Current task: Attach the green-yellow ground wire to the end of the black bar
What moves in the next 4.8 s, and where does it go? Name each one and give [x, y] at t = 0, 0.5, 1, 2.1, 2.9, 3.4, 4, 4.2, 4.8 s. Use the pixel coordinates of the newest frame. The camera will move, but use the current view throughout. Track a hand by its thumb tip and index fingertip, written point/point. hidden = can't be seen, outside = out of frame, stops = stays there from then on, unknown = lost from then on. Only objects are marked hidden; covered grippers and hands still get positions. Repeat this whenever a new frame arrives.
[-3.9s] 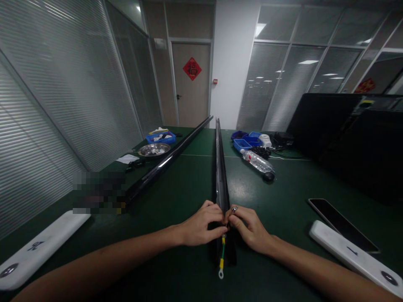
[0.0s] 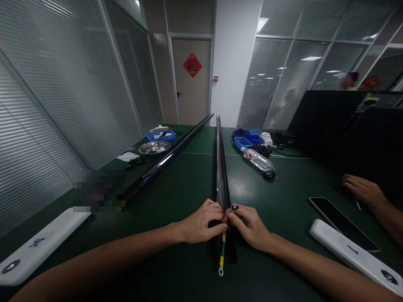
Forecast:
small metal wrench: [235, 208] [237, 209] [238, 212] stops
right hand: [229, 215]/[226, 223] [230, 215]/[227, 223] [230, 217]/[230, 224] [233, 220]/[232, 229] [233, 217]/[229, 228] [233, 219]/[228, 230] [231, 216]/[228, 224] stops

